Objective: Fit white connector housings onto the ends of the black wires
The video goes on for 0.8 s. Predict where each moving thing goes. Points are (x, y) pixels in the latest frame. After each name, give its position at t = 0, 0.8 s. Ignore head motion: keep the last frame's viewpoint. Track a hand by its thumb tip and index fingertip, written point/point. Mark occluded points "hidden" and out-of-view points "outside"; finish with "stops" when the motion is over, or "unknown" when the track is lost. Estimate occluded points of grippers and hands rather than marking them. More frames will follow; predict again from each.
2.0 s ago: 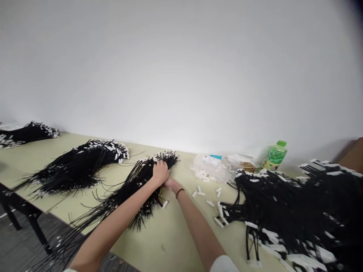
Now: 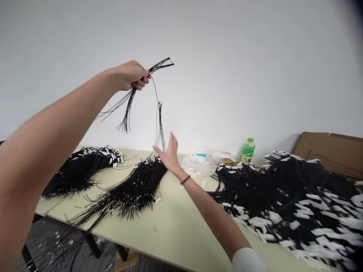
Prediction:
small bunch of black wires: (139, 82) (191, 189)
right hand: (156, 149)/(170, 135) (187, 167)/(182, 172)

